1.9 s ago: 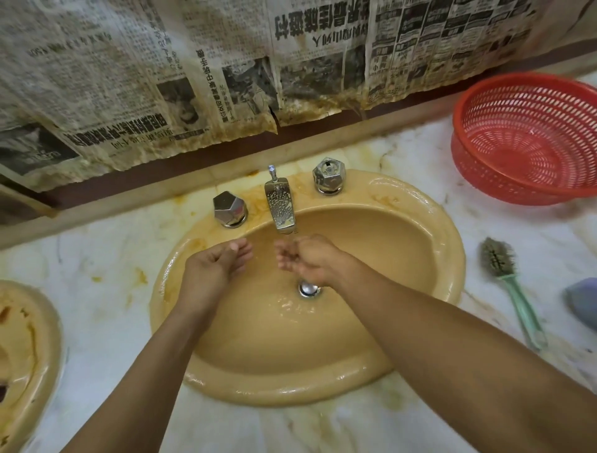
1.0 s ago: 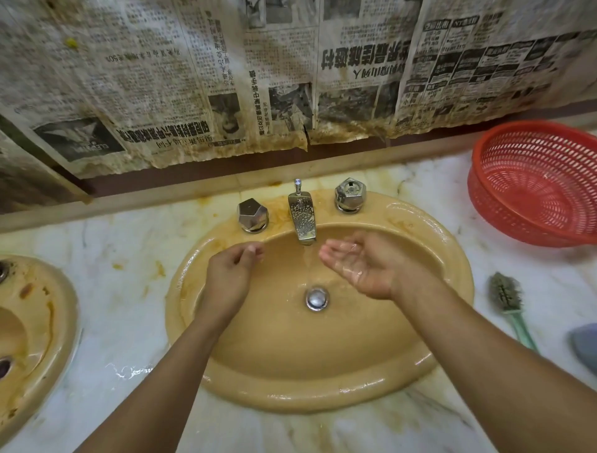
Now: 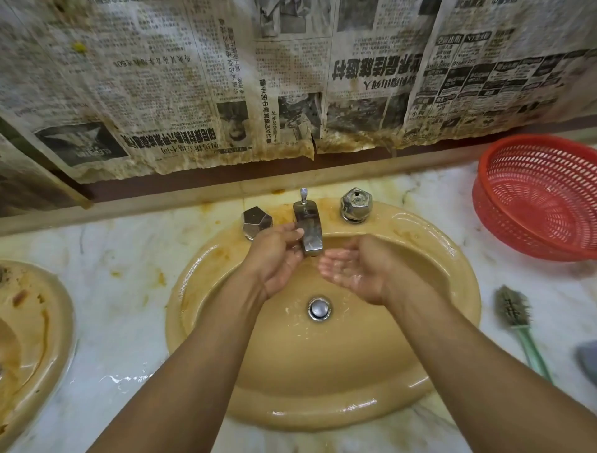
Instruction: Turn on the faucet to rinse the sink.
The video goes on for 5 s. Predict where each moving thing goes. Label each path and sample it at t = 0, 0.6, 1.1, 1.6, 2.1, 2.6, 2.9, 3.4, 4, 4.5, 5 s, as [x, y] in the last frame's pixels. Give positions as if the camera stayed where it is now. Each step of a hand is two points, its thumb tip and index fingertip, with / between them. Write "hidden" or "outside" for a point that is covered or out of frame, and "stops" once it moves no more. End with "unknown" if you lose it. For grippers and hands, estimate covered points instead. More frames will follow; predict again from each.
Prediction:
left hand: [303, 237]/[309, 228] [297, 238]/[316, 241] [280, 233]/[305, 250] [278, 243]/[302, 252] [304, 221]/[314, 223] [296, 226]/[307, 218] [289, 222]/[306, 225] [266, 234]/[275, 208] [251, 247]/[256, 233] [277, 231]/[260, 206] [240, 254]/[234, 226]
right hand: [341, 250]/[321, 257] [368, 217]/[350, 235] [335, 255]/[312, 262] [338, 206]/[321, 223] [354, 231]/[333, 235] [355, 238]/[332, 250] [331, 252]/[309, 252] [329, 172]/[313, 186] [327, 255]/[320, 258] [293, 175]/[278, 198] [348, 240]/[330, 247]

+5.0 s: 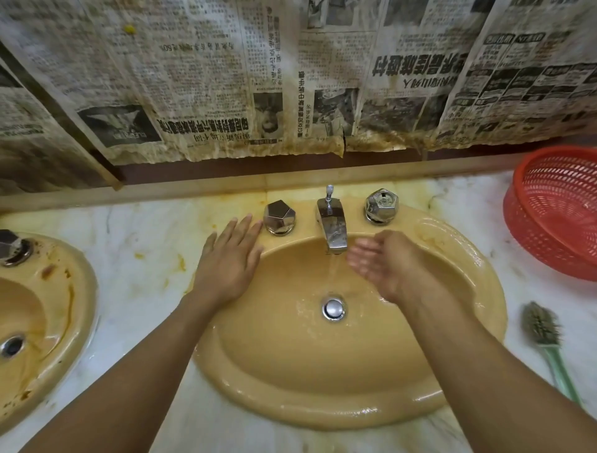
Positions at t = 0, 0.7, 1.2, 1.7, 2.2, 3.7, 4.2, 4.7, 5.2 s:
left hand: [261, 246]/[256, 218] [270, 257]/[262, 220] [245, 279]/[256, 238] [293, 253]/[277, 225] [304, 243]/[269, 208] [241, 285]/[216, 236] [256, 269]/[241, 219] [221, 323]/[217, 275] [235, 301]/[203, 251]
right hand: [372, 240]/[353, 246] [349, 189]/[326, 202] [373, 212]/[355, 219] [363, 251]/[350, 253] [311, 163]/[302, 183] [356, 257]/[334, 255] [278, 247]/[256, 252] [357, 270]/[334, 266] [238, 297]/[228, 319]

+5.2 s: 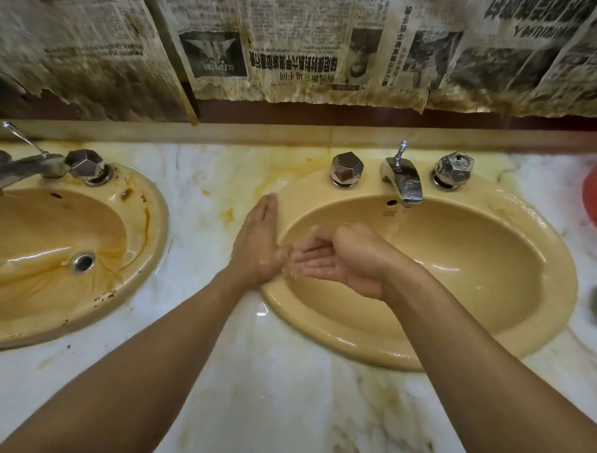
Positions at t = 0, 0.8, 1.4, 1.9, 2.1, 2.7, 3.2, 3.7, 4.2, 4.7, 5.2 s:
left hand: [295, 244]/[269, 193] [287, 242]/[266, 207] [285, 262]/[272, 221] [311, 318]/[293, 278] [315, 329]/[299, 288] [352, 358]/[319, 319] [427, 378]/[393, 337] [293, 332]/[292, 283] [324, 350]/[302, 299] [484, 383]/[423, 343] [568, 334]/[520, 315]
right hand: [312, 232]/[299, 253] [330, 223]/[310, 240] [366, 223]/[346, 222] [409, 248]/[384, 250] [413, 231]/[392, 224] [392, 288]/[380, 314] [527, 270]/[492, 280] [407, 217]/[397, 214] [411, 251]/[387, 256] [510, 320]/[489, 344] outside

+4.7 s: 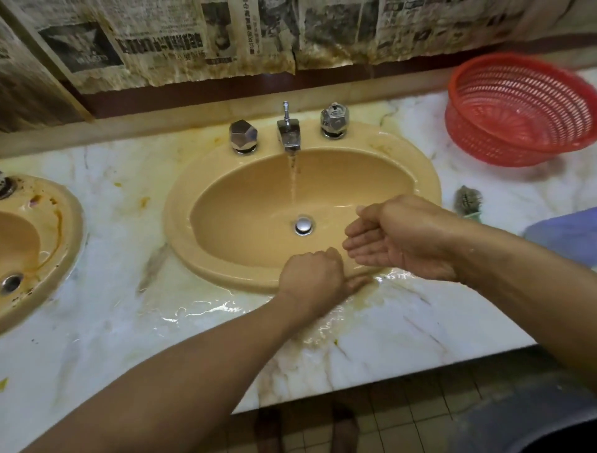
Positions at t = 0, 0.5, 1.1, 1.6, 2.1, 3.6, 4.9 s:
left hand: [371, 281]/[330, 268] [437, 230]/[406, 228] [225, 245]/[226, 247] [233, 242]/[228, 249] [446, 197]/[389, 197] [250, 252]/[244, 268] [408, 155]/[408, 141]
right hand: [356, 215]/[349, 240] [506, 159]/[472, 184] [321, 180]/[301, 183] [297, 159]/[283, 158] [451, 113]/[427, 137] [291, 159]/[284, 164] [476, 58]/[445, 83]

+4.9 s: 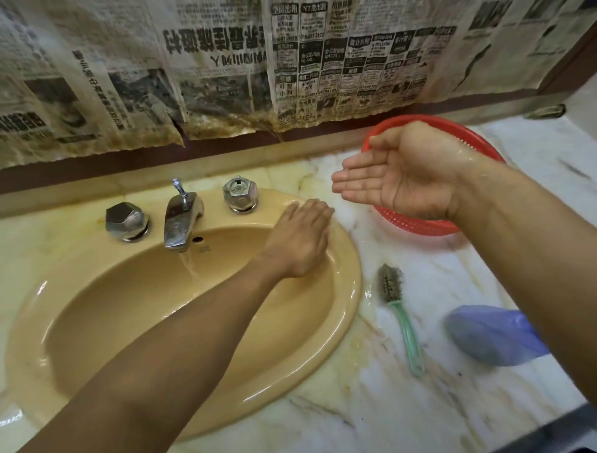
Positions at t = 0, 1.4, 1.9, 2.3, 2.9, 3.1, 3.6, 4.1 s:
left hand: [323, 231]/[325, 211] [199, 243]/[214, 249] [205, 246]/[228, 242] [229, 226]/[257, 232] [207, 190]/[235, 206] [199, 264]/[226, 270] [204, 241]/[219, 238] [215, 206]/[248, 212]
right hand: [368, 150]/[341, 172] [316, 218]/[310, 208] [314, 220]/[315, 199] [312, 218]/[314, 203] [278, 216]/[295, 187] [251, 204]/[258, 175] [296, 230]/[304, 201] [291, 215]/[293, 197]

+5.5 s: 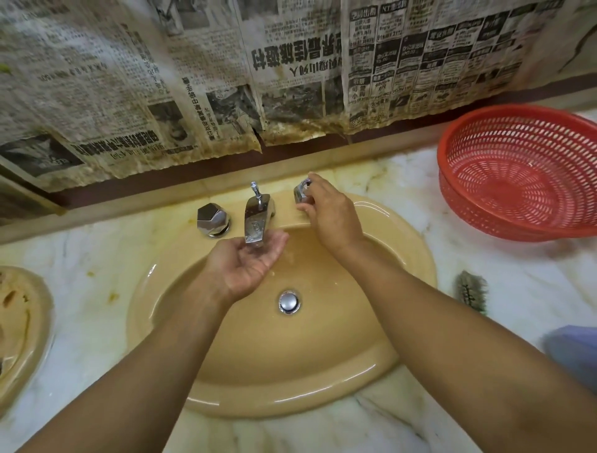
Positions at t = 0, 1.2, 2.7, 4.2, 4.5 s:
left hand: [250, 243]/[277, 239] [225, 260]/[248, 260] [268, 160]/[284, 179] [189, 292]/[199, 288] [182, 332]/[194, 316]
right hand: [302, 210]/[308, 198] [284, 192]/[289, 194] [287, 185]/[289, 194] [302, 200]/[295, 197] [314, 208]/[292, 199]

